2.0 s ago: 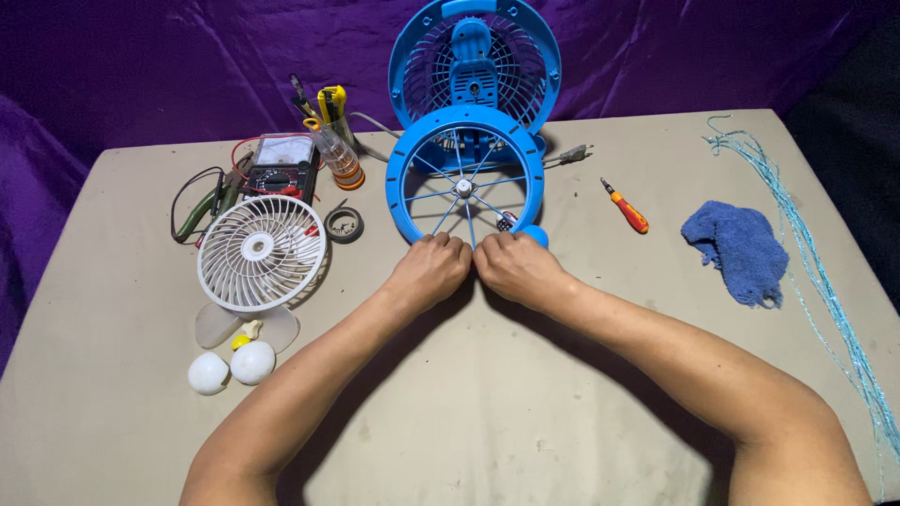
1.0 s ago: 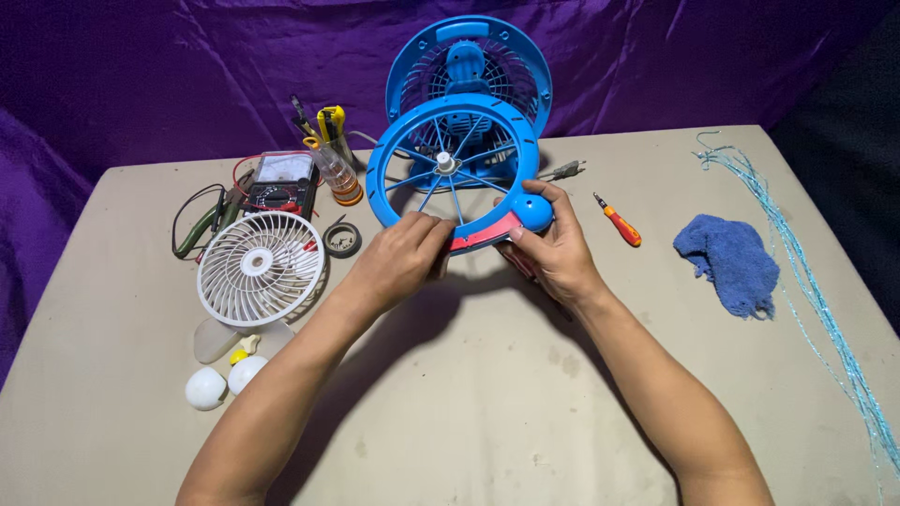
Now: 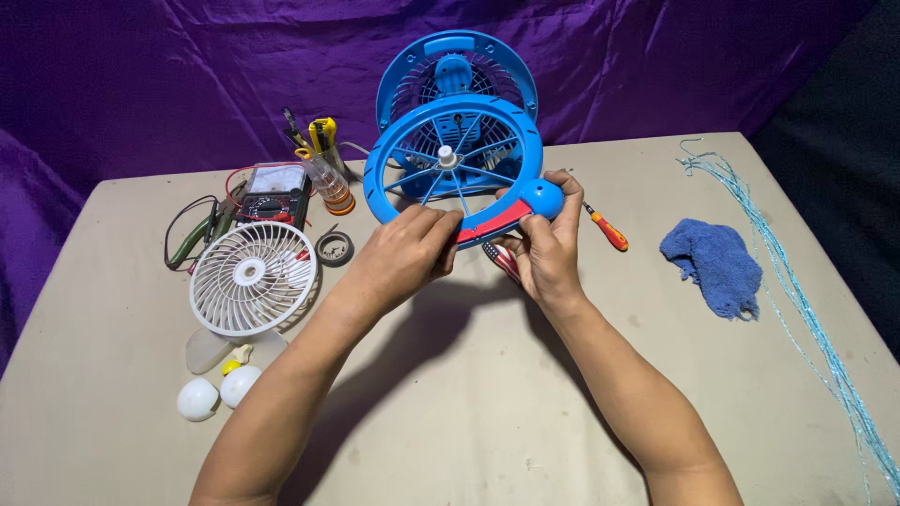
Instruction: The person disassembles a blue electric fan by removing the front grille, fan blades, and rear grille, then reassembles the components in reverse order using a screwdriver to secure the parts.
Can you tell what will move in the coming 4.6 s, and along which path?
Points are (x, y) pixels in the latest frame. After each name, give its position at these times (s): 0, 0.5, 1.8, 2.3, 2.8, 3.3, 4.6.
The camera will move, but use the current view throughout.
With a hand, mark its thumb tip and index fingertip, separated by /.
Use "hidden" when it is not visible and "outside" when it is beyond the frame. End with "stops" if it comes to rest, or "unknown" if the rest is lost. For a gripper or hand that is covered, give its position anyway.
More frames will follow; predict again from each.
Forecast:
blue spoked front fan frame: (453, 167) (462, 171) (454, 179) (440, 167) (440, 193) (455, 201) (447, 202)
red curved plastic strip: (495, 222) (495, 223) (391, 175) (383, 192) (387, 220) (405, 232) (290, 282)
left hand: (451, 240)/(456, 216) (440, 257)/(459, 223) (398, 207)/(409, 209) (387, 215)/(393, 211) (397, 237)/(398, 239) (409, 248)/(408, 247) (239, 271)/(249, 272)
right hand: (525, 216)/(547, 175) (521, 206)/(550, 179) (524, 204)/(547, 175) (501, 222)/(525, 197) (492, 245)/(507, 237) (500, 259)/(522, 257) (330, 302)/(331, 306)

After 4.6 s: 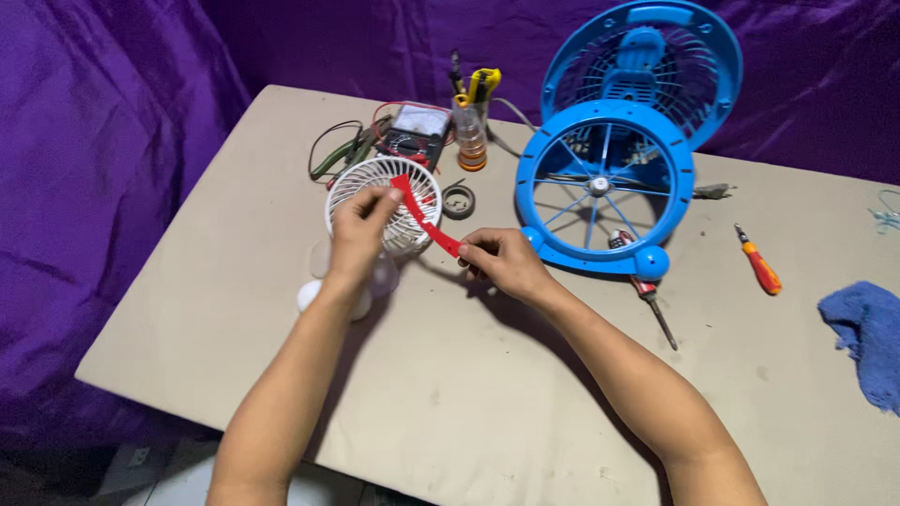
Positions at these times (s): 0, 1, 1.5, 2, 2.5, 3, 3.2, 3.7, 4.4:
blue spoked front fan frame: (602, 187) (602, 187) (602, 187) (610, 190) (619, 173) (666, 166) (651, 183) (644, 226) (636, 228)
red curved plastic strip: (425, 221) (351, 275) stops
stars-and-stripes handled screwdriver: (645, 287) (645, 287) (645, 287) (645, 287) (670, 279) (696, 271) (761, 257) (789, 191) (690, 158)
left hand: (397, 197)/(402, 200) (305, 246)/(304, 241) (466, 227)/(468, 219) (589, 276)/(601, 250) (599, 268)/(614, 241) (598, 218)/(606, 182) (571, 194)/(577, 172) (567, 200)/(572, 203) (563, 202)/(569, 205)
right hand: (461, 250)/(458, 254) (413, 265)/(411, 276) (557, 242)/(553, 241) (670, 262)/(680, 253) (639, 287)/(651, 257) (673, 267)/(672, 264) (730, 253)/(734, 241) (712, 206)/(777, 170) (638, 184)/(686, 146)

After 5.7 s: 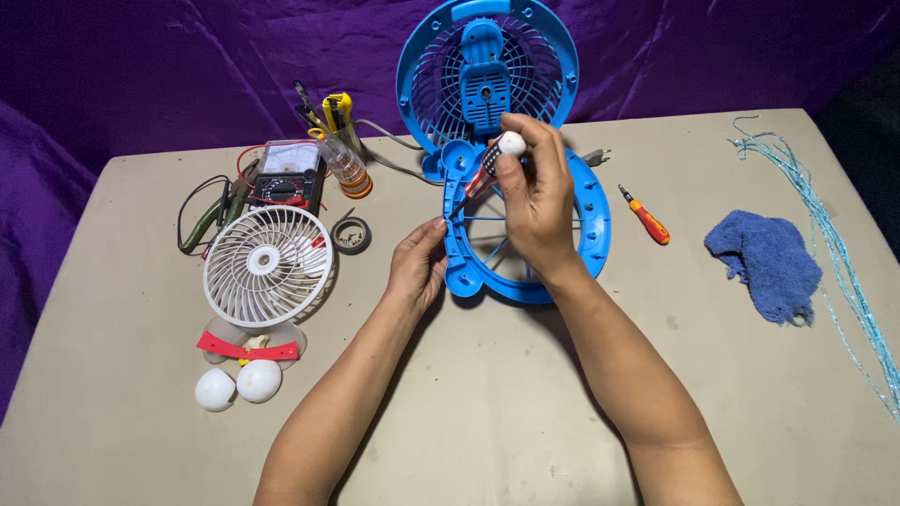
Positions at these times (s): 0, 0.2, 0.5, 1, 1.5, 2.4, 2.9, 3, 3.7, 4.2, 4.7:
stars-and-stripes handled screwdriver: (484, 173) (478, 175) (477, 179) (477, 198) (472, 194) (477, 195) (479, 175) (479, 177) (482, 175) (499, 302) (568, 365)
right hand: (502, 160)/(505, 122) (494, 156)/(490, 127) (493, 163)/(491, 142) (474, 184)/(513, 170) (464, 200)/(499, 171) (494, 170)/(484, 144) (501, 159)/(501, 134) (511, 154)/(499, 132) (493, 155)/(509, 111) (514, 152)/(503, 143) (454, 222)/(460, 216)

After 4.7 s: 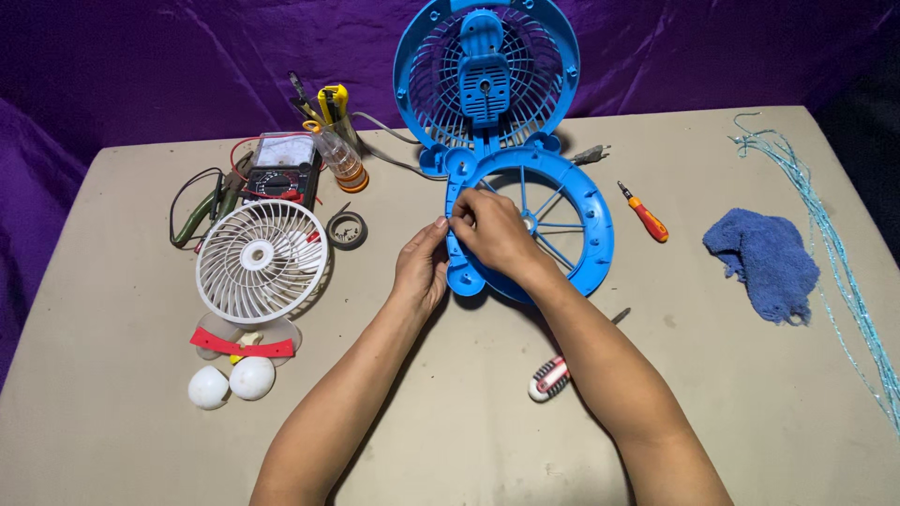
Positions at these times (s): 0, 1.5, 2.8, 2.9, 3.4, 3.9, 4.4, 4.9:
left hand: (439, 222)/(450, 220) (439, 222)/(449, 219) (439, 220)/(448, 218) (439, 222)/(447, 218) (439, 219)/(449, 217) (437, 220)/(447, 217) (437, 221)/(446, 221) (430, 221)/(429, 212)

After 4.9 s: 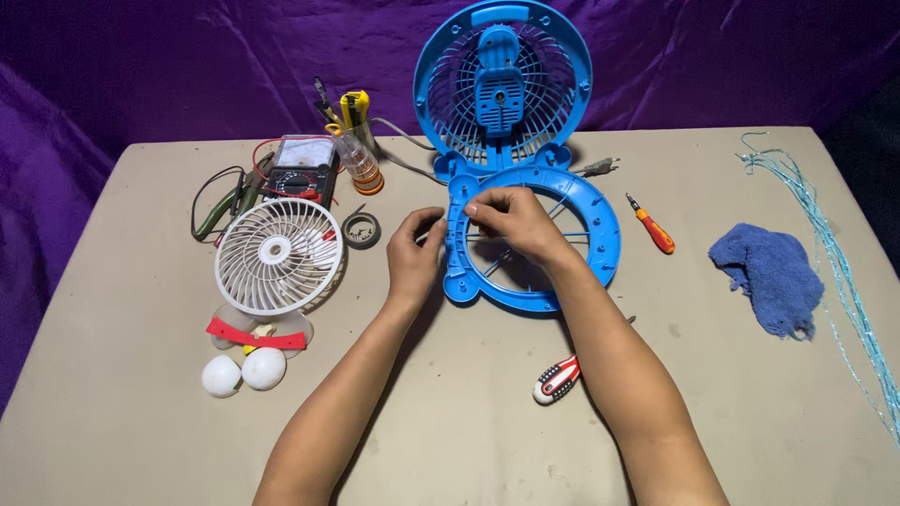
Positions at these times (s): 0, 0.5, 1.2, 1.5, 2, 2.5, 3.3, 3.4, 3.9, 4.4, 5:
blue spoked front fan frame: (534, 236) (528, 234) (528, 234) (528, 234) (542, 242) (549, 244) (527, 185) (525, 192) (501, 219) (496, 254) (489, 264)
small metal screw: (465, 209) (432, 232) (358, 216) hidden hidden hidden hidden hidden hidden hidden hidden
left hand: (443, 224)/(442, 215) (425, 240)/(426, 235) (336, 238)/(340, 227) (378, 235)/(382, 225) (481, 251)/(481, 229) (544, 319)/(539, 278) (450, 215)/(464, 201) (442, 216)/(459, 207) (415, 219)/(437, 218) (423, 238)/(439, 242) (432, 258)/(413, 255)
right hand: (467, 210)/(466, 216) (433, 232)/(438, 244) (363, 216)/(364, 211) (426, 204)/(427, 197) (608, 218)/(623, 203) (626, 211)/(626, 200) (645, 187)/(632, 177) (624, 196)/(612, 183) (590, 223)/(585, 215) (577, 250)/(577, 265) (566, 256)/(572, 273)

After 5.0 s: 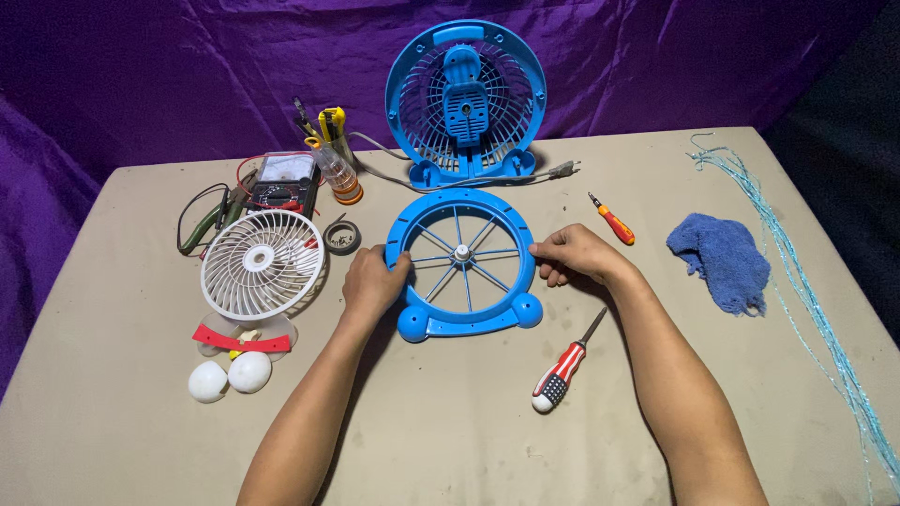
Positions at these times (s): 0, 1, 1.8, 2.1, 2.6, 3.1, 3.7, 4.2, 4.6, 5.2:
blue spoked front fan frame: (461, 260) (458, 261) (440, 260) (353, 259) (255, 283) stops
left hand: (406, 257)/(389, 255) (401, 254)/(386, 240) (373, 252)/(358, 239) (272, 251)/(256, 238) (167, 280)/(153, 271) (172, 284)/(155, 278) (272, 214)/(260, 200) (417, 163)/(404, 157) (419, 170)/(409, 168) (425, 175)/(405, 159)
right hand: (532, 248)/(539, 264) (632, 215)/(646, 212) (499, 254)/(516, 228) (420, 257)/(430, 222) (316, 274)/(328, 240) (325, 274)/(335, 240) (464, 205)/(463, 203) (537, 152)/(548, 144) (515, 132)/(529, 127) (535, 138)/(529, 143)

